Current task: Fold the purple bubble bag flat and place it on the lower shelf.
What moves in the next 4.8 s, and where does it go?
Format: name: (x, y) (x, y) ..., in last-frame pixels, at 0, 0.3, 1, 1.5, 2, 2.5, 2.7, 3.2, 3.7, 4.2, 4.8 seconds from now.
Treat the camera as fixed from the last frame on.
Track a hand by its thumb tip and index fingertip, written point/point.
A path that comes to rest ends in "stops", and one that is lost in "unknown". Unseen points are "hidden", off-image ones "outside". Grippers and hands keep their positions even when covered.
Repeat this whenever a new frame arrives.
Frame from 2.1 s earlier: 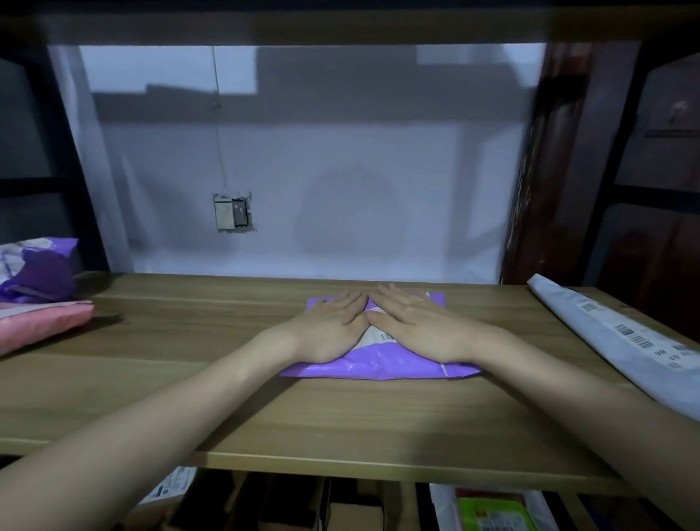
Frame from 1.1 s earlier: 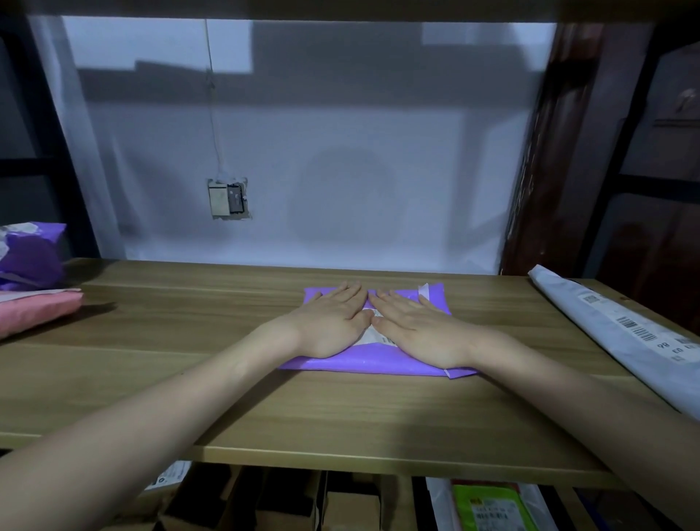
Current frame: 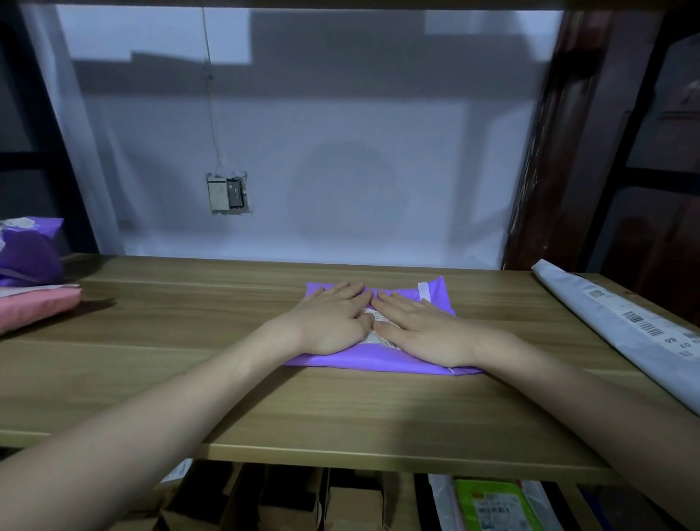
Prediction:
flat purple mailer bag: (377, 327) (376, 327) (375, 327) (393, 346) outside outside outside outside outside stops
left hand: (371, 310)/(371, 285) (370, 314)/(365, 277) (370, 308)/(353, 281) (365, 316)/(332, 273) (481, 455)/(476, 344) outside outside outside/(468, 494) (500, 517)/(475, 467) outside/(478, 488) outside/(480, 485)
right hand: (373, 323)/(368, 295) (373, 322)/(367, 293) (374, 322)/(371, 293) (390, 333)/(390, 303) (526, 419)/(498, 366) outside outside outside/(547, 474) (513, 525)/(507, 481) outside/(503, 490) outside/(499, 487)

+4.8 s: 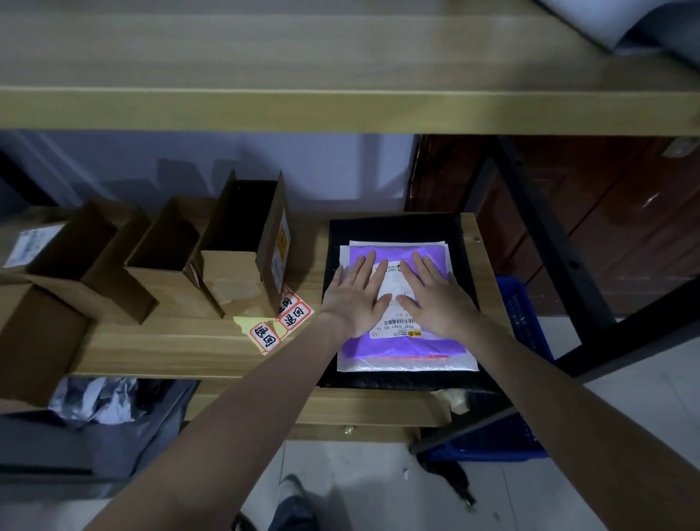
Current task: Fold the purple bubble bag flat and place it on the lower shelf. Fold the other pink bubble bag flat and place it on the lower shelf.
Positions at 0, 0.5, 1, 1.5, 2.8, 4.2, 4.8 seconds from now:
flat purple mailer bag: (398, 301) (403, 280) stops
left hand: (388, 291)/(384, 257) (357, 290)/(364, 223) unknown
right hand: (397, 293)/(404, 258) (411, 281)/(396, 230) unknown

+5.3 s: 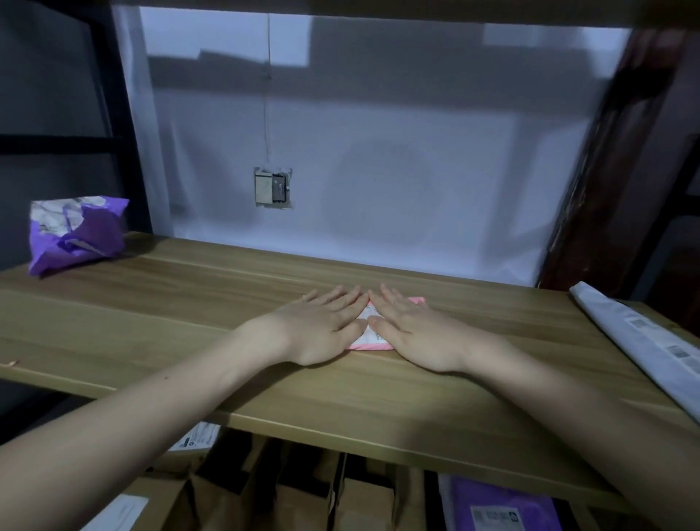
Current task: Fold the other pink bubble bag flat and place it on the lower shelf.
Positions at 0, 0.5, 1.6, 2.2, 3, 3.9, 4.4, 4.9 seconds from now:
pink mailer bag: (370, 325) (379, 322) (436, 395) outside outside outside outside (496, 526)
left hand: (363, 319)/(369, 291) (369, 310)/(361, 287) (428, 393)/(391, 305) outside outside/(479, 518) outside/(493, 519) outside/(490, 507) outside/(494, 494)
right hand: (369, 319)/(368, 288) (387, 306)/(386, 280) (426, 371)/(425, 330) outside outside outside/(511, 521) outside/(512, 518) outside/(516, 502)

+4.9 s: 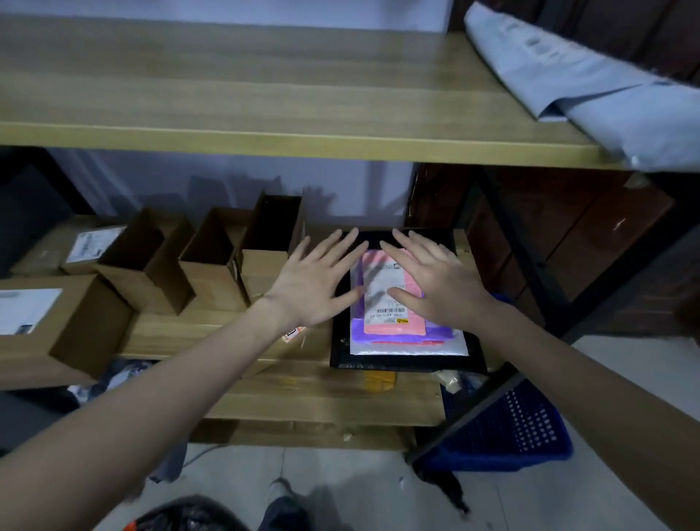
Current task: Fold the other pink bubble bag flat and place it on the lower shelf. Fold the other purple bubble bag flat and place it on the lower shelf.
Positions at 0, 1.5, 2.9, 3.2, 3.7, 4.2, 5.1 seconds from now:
crumpled purple mailer bag with torn label: outside outside outside outside (298, 6) outside (330, 97)
left hand: (365, 285)/(365, 236) outside outside outside outside outside (317, 10)/outside
right hand: (388, 289)/(382, 238) outside outside outside outside outside (323, 8)/outside

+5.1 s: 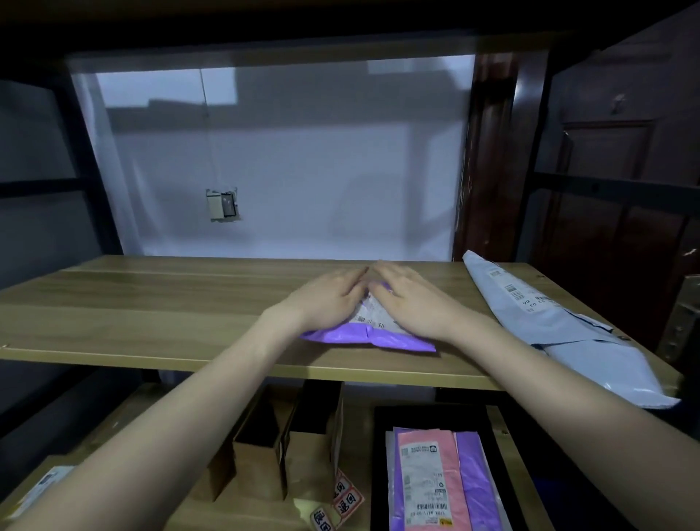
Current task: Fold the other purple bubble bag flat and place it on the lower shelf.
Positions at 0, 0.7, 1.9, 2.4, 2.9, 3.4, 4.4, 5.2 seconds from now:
crumpled purple mailer bag with torn label: (371, 317) (368, 323) (367, 323) (370, 326) (373, 324) (429, 457) (443, 486) (440, 492)
left hand: (365, 279)/(368, 264) (363, 304)/(364, 276) (369, 308)/(365, 275) (346, 307)/(328, 292) (336, 336)/(300, 294) (370, 452)/(383, 384) (422, 486)/(405, 451) (436, 484)/(433, 452)
right hand: (369, 282)/(368, 263) (362, 315)/(368, 279) (360, 319)/(367, 281) (380, 290)/(378, 276) (389, 316)/(408, 265) (462, 489)/(460, 393) (464, 489)/(472, 455) (444, 484)/(443, 450)

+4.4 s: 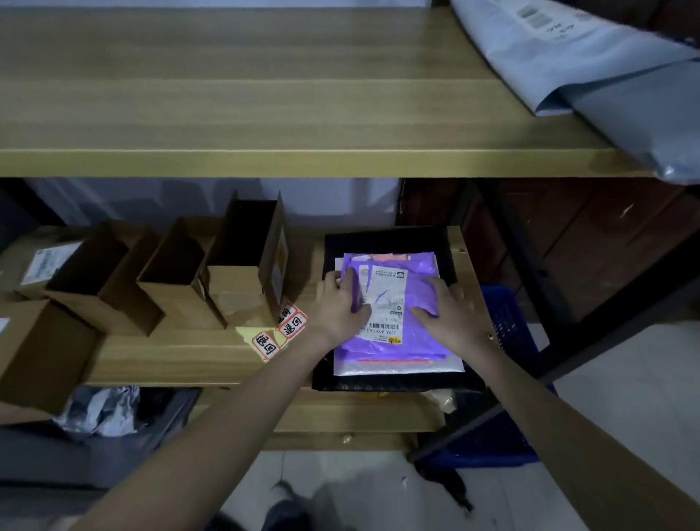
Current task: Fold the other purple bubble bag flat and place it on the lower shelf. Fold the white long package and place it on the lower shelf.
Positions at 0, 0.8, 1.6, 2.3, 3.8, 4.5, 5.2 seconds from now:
crumpled purple mailer bag with torn label: (392, 305) (389, 310) (388, 310) (390, 321) stops
long white package: (591, 71) (591, 71) (591, 71) (591, 71) (378, 119) (369, 125) (367, 168)
left hand: (369, 308)/(354, 277) (385, 304)/(384, 275) (386, 305)/(380, 275) (346, 297)/(377, 256) (323, 19)/outside (329, 55)/(330, 16) (243, 193)/(323, 97)
right hand: (413, 307)/(425, 275) (393, 303)/(395, 273) (393, 304)/(395, 273) (397, 266)/(371, 254) (392, 33)/(371, 31) (344, 86)/(353, 32) (432, 213)/(335, 101)

